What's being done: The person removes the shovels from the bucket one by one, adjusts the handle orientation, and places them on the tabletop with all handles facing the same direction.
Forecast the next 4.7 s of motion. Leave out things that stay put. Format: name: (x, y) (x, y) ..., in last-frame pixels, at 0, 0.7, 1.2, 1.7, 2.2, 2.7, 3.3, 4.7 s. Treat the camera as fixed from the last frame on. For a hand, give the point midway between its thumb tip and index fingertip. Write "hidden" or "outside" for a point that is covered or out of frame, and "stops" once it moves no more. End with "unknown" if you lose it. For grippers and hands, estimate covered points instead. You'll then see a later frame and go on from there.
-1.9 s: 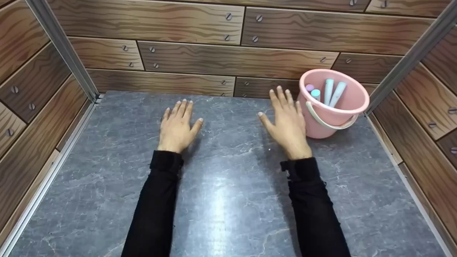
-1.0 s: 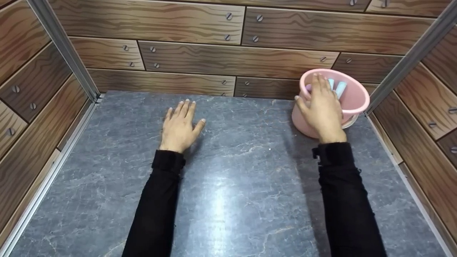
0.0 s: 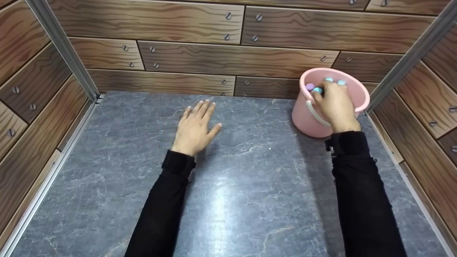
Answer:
blue toy shovel with teal-tipped handle: (318, 91) (327, 90) (331, 92) (334, 87) (335, 82) (332, 76) (320, 76) (279, 99)
left hand: (225, 118) (231, 119) (239, 118) unknown
right hand: (318, 95) (330, 95) (337, 91) (344, 83) (346, 78) (343, 74) (330, 79) (290, 106)

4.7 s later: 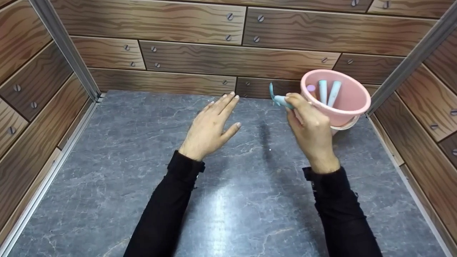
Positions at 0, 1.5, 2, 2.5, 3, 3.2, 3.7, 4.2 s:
blue toy shovel with teal-tipped handle: (280, 100) (246, 124) (242, 126) (236, 121) (211, 106) (199, 104) (180, 105) (177, 108)
left hand: (245, 115) (254, 127) (251, 129) (241, 126) (219, 114) (207, 109) (189, 110) (186, 114)
right hand: (291, 107) (257, 132) (255, 132) (256, 131) (253, 137) (251, 138) (248, 144) (248, 145)

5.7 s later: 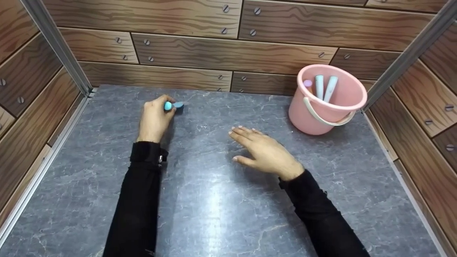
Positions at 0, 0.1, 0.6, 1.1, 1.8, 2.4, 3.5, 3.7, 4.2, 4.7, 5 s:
left hand: (183, 109) (184, 110) (186, 118) (186, 127) (188, 126) (188, 123) (208, 116) (214, 116) (226, 119) (232, 123) (236, 125)
right hand: (238, 149) (238, 149) (239, 149) (240, 148) (244, 144) (257, 129) (290, 97) (294, 93) (301, 89) (303, 90) (307, 89)

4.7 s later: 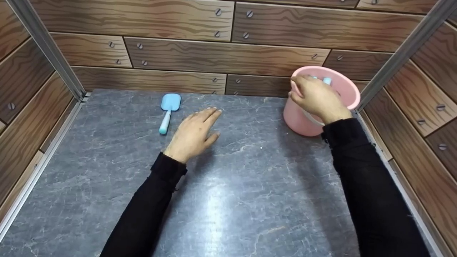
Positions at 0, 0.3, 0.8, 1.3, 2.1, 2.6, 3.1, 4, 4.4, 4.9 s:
purple toy shovel with pink handle: hidden hidden hidden hidden hidden (309, 73) (312, 71) (309, 68) (300, 66) (291, 69)
left hand: (227, 126) (230, 128) (234, 131) stops
right hand: (296, 92) (300, 91) (304, 91) (306, 94) (307, 88) (315, 77) (319, 72) (320, 58) (313, 62) (304, 70)

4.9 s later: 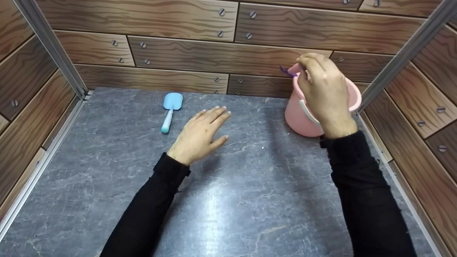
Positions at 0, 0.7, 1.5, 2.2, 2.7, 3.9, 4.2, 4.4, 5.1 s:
purple toy shovel with pink handle: (294, 69) (279, 78) (262, 92) (246, 104) (237, 113) (228, 126) (225, 127) (226, 125) (213, 122)
left hand: (237, 128) (237, 127) (235, 123) (236, 120) (239, 124) (238, 131) (236, 131) (233, 130) (221, 127)
right hand: (307, 70) (292, 83) (274, 101) (258, 114) (250, 123) (239, 136) (238, 137) (241, 135) (243, 137)

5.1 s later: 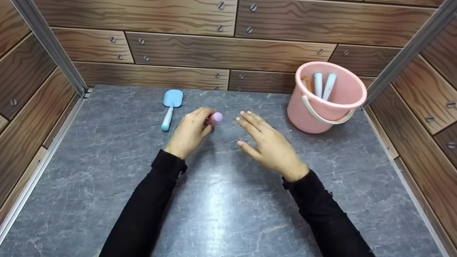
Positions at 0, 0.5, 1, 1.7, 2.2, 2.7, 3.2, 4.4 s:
purple toy shovel with pink handle: (214, 119) (204, 116) (200, 114) (198, 112) (197, 110) (197, 111) (194, 109) (193, 109)
left hand: (222, 124) (213, 122) (211, 119) (209, 113) (206, 122) (204, 121) (202, 120) (208, 128)

